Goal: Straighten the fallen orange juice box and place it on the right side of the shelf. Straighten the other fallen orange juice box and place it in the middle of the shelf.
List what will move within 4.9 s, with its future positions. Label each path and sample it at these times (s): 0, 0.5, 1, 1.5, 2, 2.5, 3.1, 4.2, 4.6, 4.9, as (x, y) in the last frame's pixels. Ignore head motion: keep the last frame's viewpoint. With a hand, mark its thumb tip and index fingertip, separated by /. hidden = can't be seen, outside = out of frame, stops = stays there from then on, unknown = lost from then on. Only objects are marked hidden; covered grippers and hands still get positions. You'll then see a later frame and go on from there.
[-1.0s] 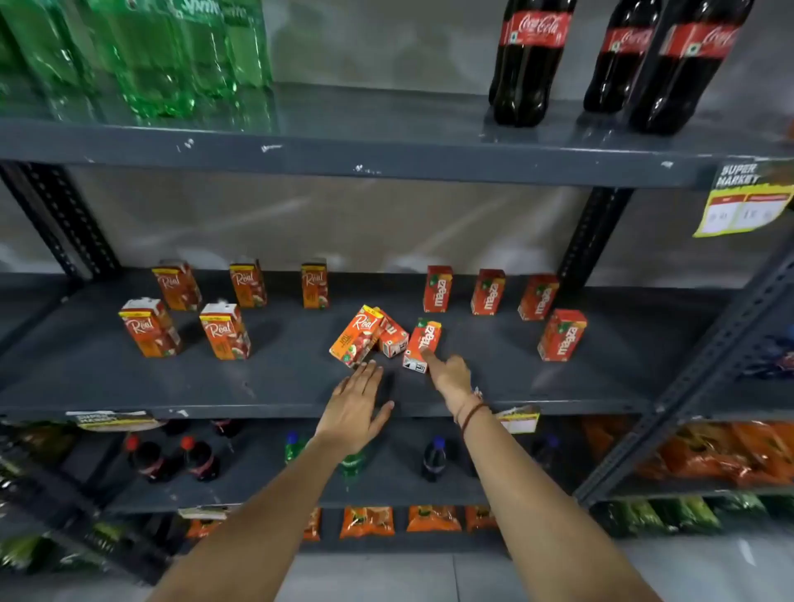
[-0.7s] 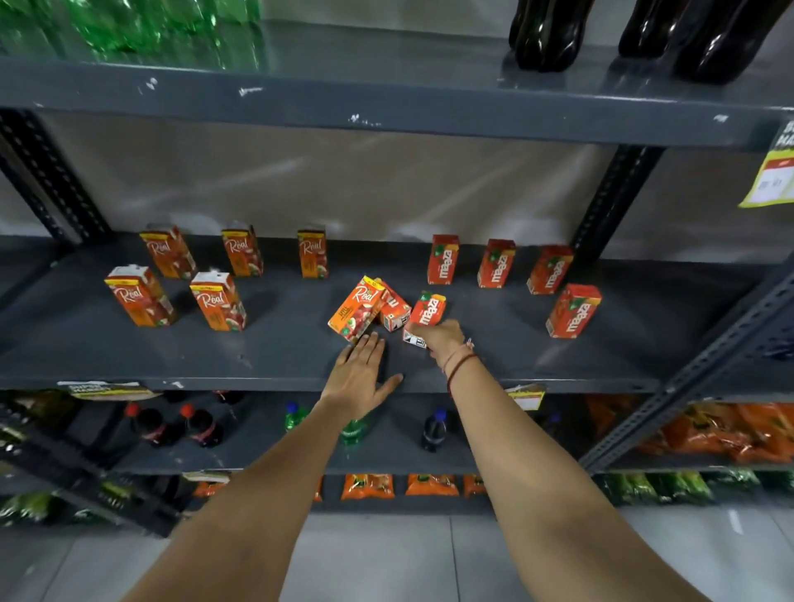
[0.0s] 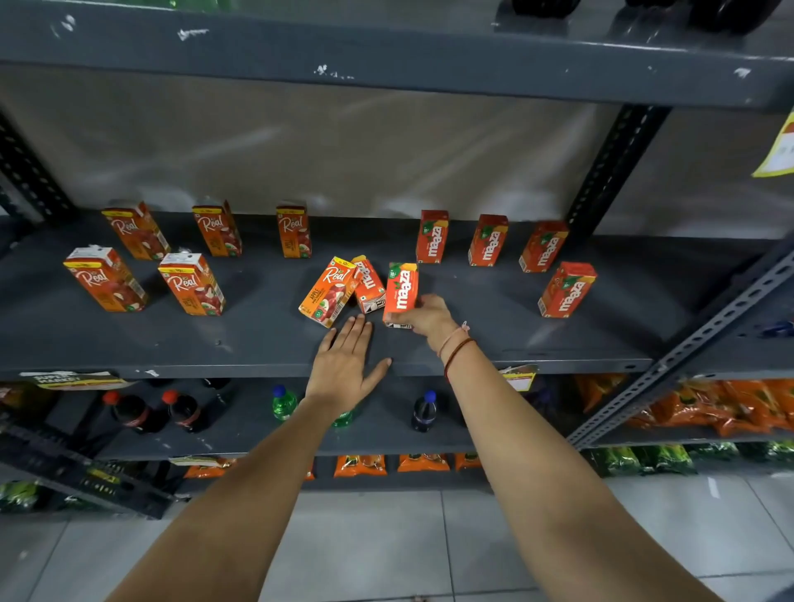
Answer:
orange Maaza juice box: (401, 294) (393, 307) (446, 297) (503, 285) stops
orange Maaza juice box: (367, 283) (367, 283) (367, 283) (367, 283) (367, 283) (366, 280) (384, 268) (437, 280) stops
right hand: (382, 318)/(401, 309) (374, 343)/(392, 319) (422, 331)/(450, 306) (483, 308)/(504, 284) (460, 315)/(474, 308) (358, 297)/(382, 285) (367, 296)/(386, 289) (423, 310)/(445, 291) (432, 307)/(448, 287) (432, 319)/(441, 311)

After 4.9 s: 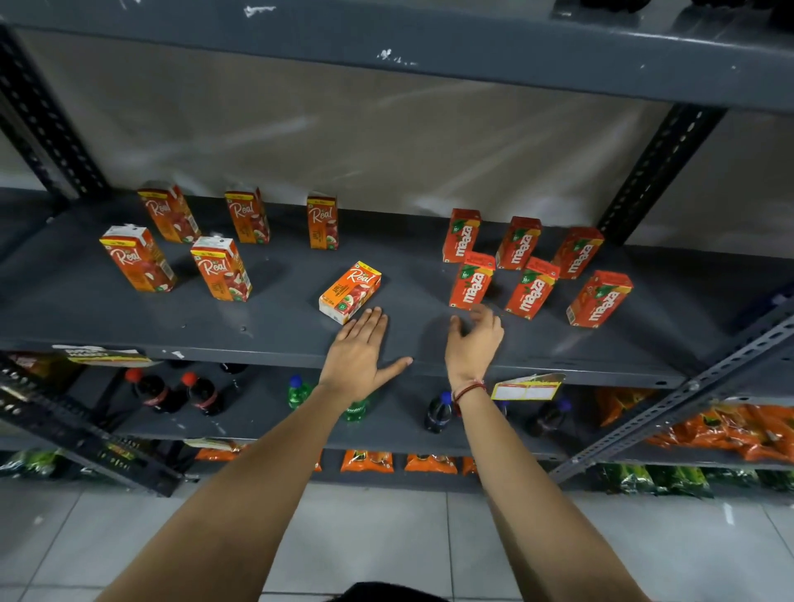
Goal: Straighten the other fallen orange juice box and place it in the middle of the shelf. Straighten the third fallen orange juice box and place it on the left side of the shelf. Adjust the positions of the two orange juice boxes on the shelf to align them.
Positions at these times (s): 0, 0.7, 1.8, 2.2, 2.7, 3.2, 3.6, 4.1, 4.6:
orange Real juice box: (350, 292) (349, 290) (325, 288) (329, 280) (313, 276) stops
left hand: (408, 355)/(382, 312) (319, 336)/(299, 303) (320, 335)/(304, 308) (319, 335)/(304, 308) (307, 338)/(284, 303) (305, 335)/(284, 309) (304, 336)/(285, 309) (441, 325)/(426, 295) (484, 305)/(460, 294)
right hand: (458, 319)/(468, 312) (325, 288)/(362, 294) (307, 315)/(336, 292) (313, 306)/(343, 283) (299, 306)/(323, 272) (304, 303)/(320, 280) (306, 307)/(323, 281) (506, 313)/(532, 313) (505, 302)/(538, 300)

